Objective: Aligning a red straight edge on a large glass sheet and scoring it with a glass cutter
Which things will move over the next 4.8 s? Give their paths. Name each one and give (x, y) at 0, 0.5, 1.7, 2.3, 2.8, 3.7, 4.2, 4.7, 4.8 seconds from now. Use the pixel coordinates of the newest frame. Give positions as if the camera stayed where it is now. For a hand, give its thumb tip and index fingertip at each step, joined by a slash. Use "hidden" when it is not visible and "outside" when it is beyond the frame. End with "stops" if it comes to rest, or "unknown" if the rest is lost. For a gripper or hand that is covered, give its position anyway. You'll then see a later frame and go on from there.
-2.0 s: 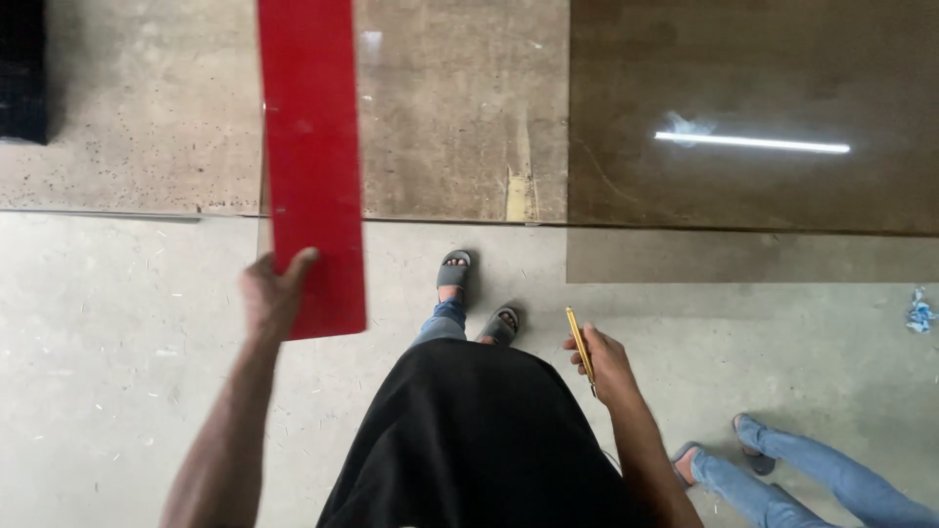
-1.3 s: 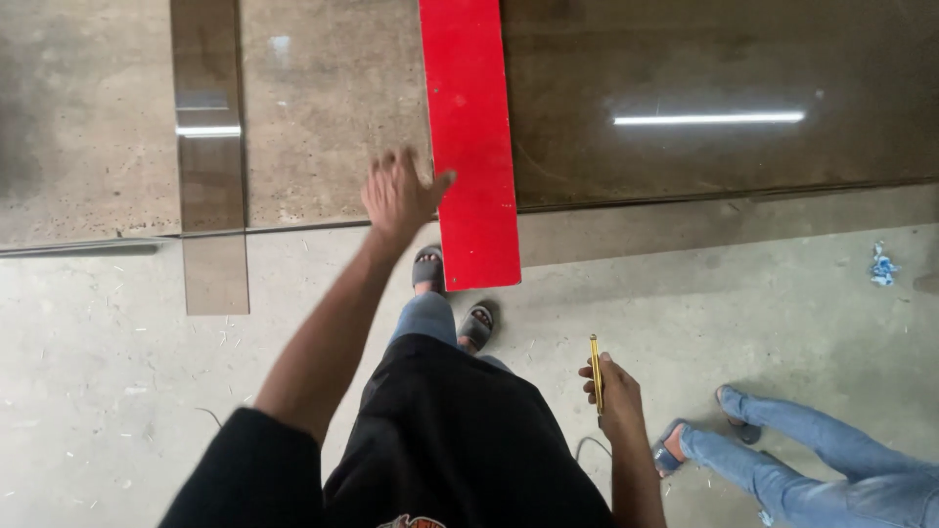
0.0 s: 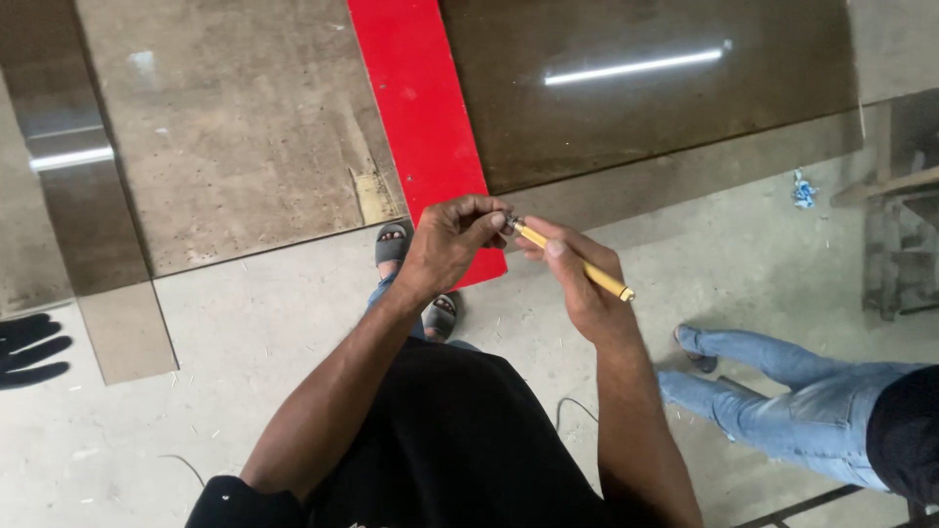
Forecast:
red straight edge: (418, 103) (418, 103) (418, 103) (418, 103) (418, 103) (429, 137) (424, 123) (417, 126) (417, 121)
yellow glass cutter: (572, 258) (584, 193) hidden (470, 39) (527, 253) (510, 265) (502, 252) stops
left hand: (502, 219)/(509, 208) (427, 119)/(401, 92) (422, 100)/(378, 11) (437, 111)/(381, 14) unknown
right hand: (551, 243)/(523, 220) (577, 177)/(547, 163) outside (452, 22)/(448, 30) (516, 237)/(505, 226) (510, 253)/(506, 242) (525, 226)/(501, 239) stops

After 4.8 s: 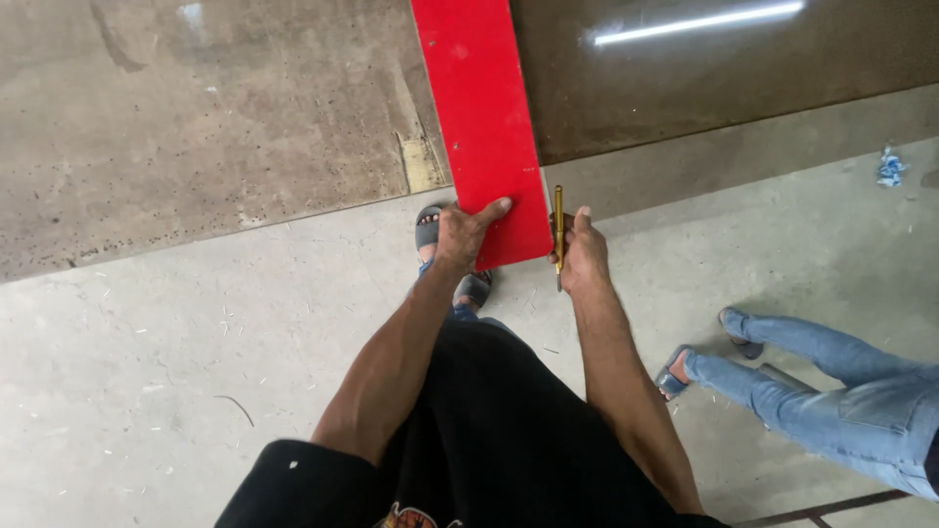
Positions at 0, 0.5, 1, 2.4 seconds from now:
red straight edge: (477, 88) (278, 124) (115, 154) (551, 92)
yellow glass cutter: (559, 235) (557, 235) (556, 268) (704, 170)
narrow tinted glass strip: hidden hidden (164, 148) (116, 68)
left hand: (517, 197)/(493, 203) (349, 255)/(333, 258) (189, 297)/(171, 320) (558, 69)/outside
right hand: (585, 206)/(554, 217) (586, 208)/(552, 215) (575, 236)/(547, 254) (713, 136)/(674, 150)

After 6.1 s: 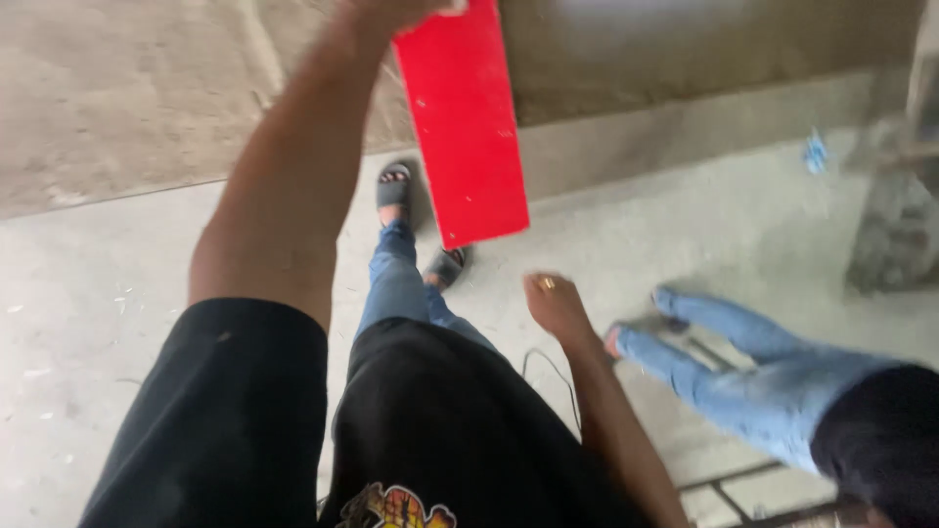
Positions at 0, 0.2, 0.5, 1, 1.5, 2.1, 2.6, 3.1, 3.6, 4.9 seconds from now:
red straight edge: (456, 66) (456, 66) (434, 51) (430, 47) (431, 42) (322, 36) (18, 56) (352, 10) outside outside
yellow glass cutter: (547, 283) (551, 272) (537, 214) (526, 204) (523, 205) (524, 209) (524, 218) (557, 289) (608, 298) (755, 227)
narrow tinted glass strip: hidden hidden hidden hidden hidden hidden (89, 8) (58, 61) stops
right hand: (535, 275)/(537, 279) (527, 262)/(539, 270) (539, 218)/(531, 210) (549, 171)/(524, 180) (548, 173)/(522, 186) (552, 180)/(516, 186) (552, 188)/(514, 205) (576, 262)/(550, 270) (621, 269)/(600, 273) (780, 212)/(699, 174)

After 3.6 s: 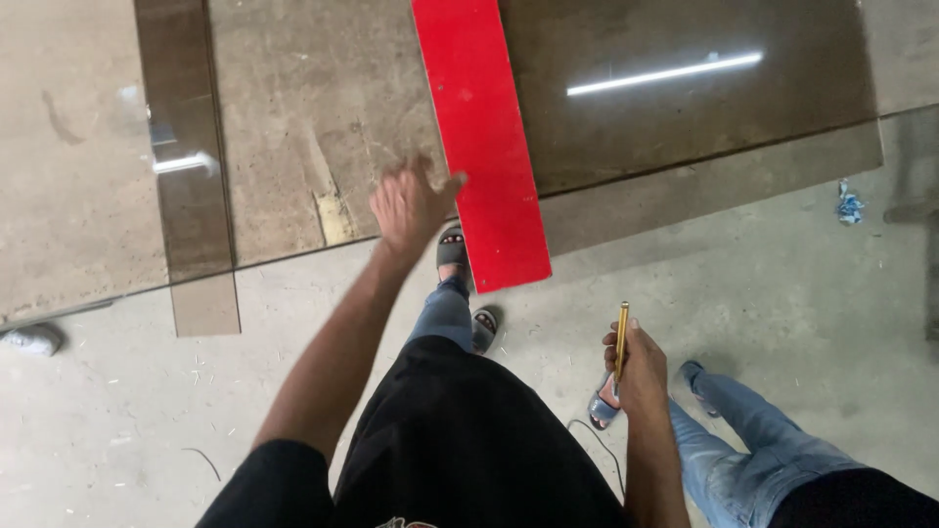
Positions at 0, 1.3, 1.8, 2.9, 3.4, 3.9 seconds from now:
yellow glass cutter: (621, 348) (706, 257) (666, 105) hidden (576, 23) (617, 236)
left hand: (466, 185)/(429, 168) (608, 216)/(613, 227) (505, 90)/(473, 60) (508, 99)/(468, 11) (517, 109)/(473, 18) (522, 115)/(482, 65)
right hand: (630, 319)/(612, 324) (720, 242)/(655, 218) (666, 82)/(622, 82) unknown

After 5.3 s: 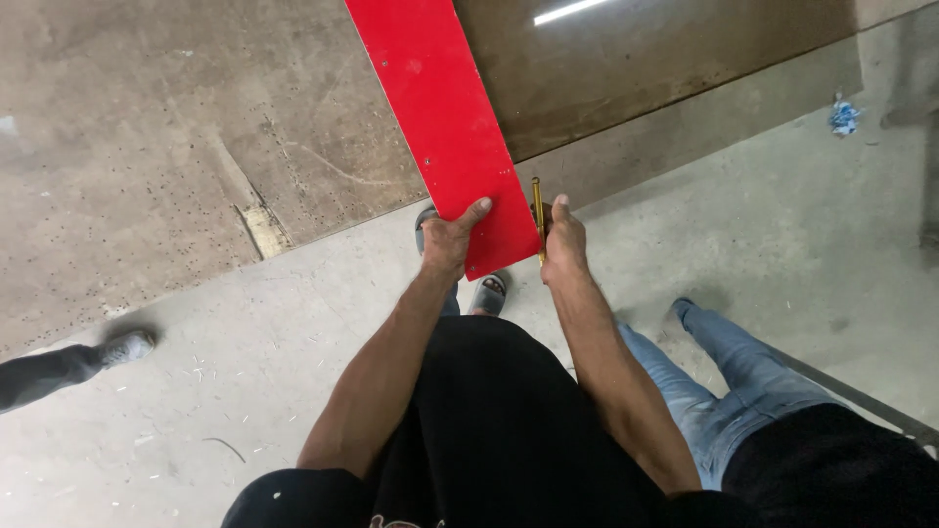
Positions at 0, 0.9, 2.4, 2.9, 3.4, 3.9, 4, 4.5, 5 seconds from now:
red straight edge: (436, 88) (350, 120) outside (168, 185) stops
yellow glass cutter: (540, 224) (534, 232) (546, 245) (565, 229) (686, 301) (703, 292) (706, 292) (768, 288) (767, 270)
large tinted glass sheet: (668, 59) (668, 59) outside outside (722, 79) (702, 44) (705, 36) (751, 23) (718, 59)
left hand: (499, 189)/(478, 200) (420, 245)/(405, 251) (49, 188)/(66, 227) (148, 127)/(74, 102) (520, 82)/(474, 12) outside outside outside/(480, 16) (492, 11)/(459, 81)
right hand: (554, 185)/(538, 199) (560, 199)/(528, 212) (566, 208)/(545, 209) (571, 189)/(564, 193) (685, 268)/(676, 274) (703, 260)/(692, 264) (704, 260)/(694, 264) (765, 250)/(741, 266) (766, 257)/(745, 276)

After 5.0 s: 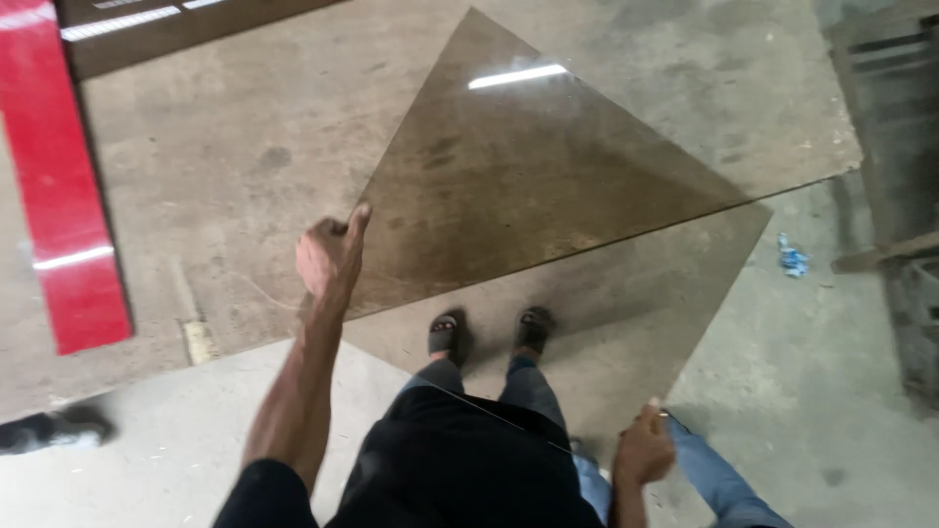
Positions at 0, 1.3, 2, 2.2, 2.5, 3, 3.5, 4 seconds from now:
yellow glass cutter: (660, 417) (491, 46) (566, 105) (631, 223) (629, 302) (562, 374) (573, 344) (577, 335)
large tinted glass sheet: (531, 249) (393, 226) (396, 205) (398, 196) (398, 196) (386, 212) (399, 204) (402, 190)
left hand: (367, 205)/(353, 245) (438, 405)/(463, 400) (486, 350)/(509, 328) (486, 345)/(494, 343) (310, 405)/(333, 400) (302, 378)/(314, 376) (321, 371)/(334, 366) (326, 363)/(337, 360)
right hand: (656, 403)/(644, 419) (468, 61)/(517, 51) (546, 110)/(584, 111) (609, 226)/(645, 237) (606, 298)/(633, 330) (558, 330)/(546, 340) (574, 305)/(562, 316) (579, 296)/(566, 307)

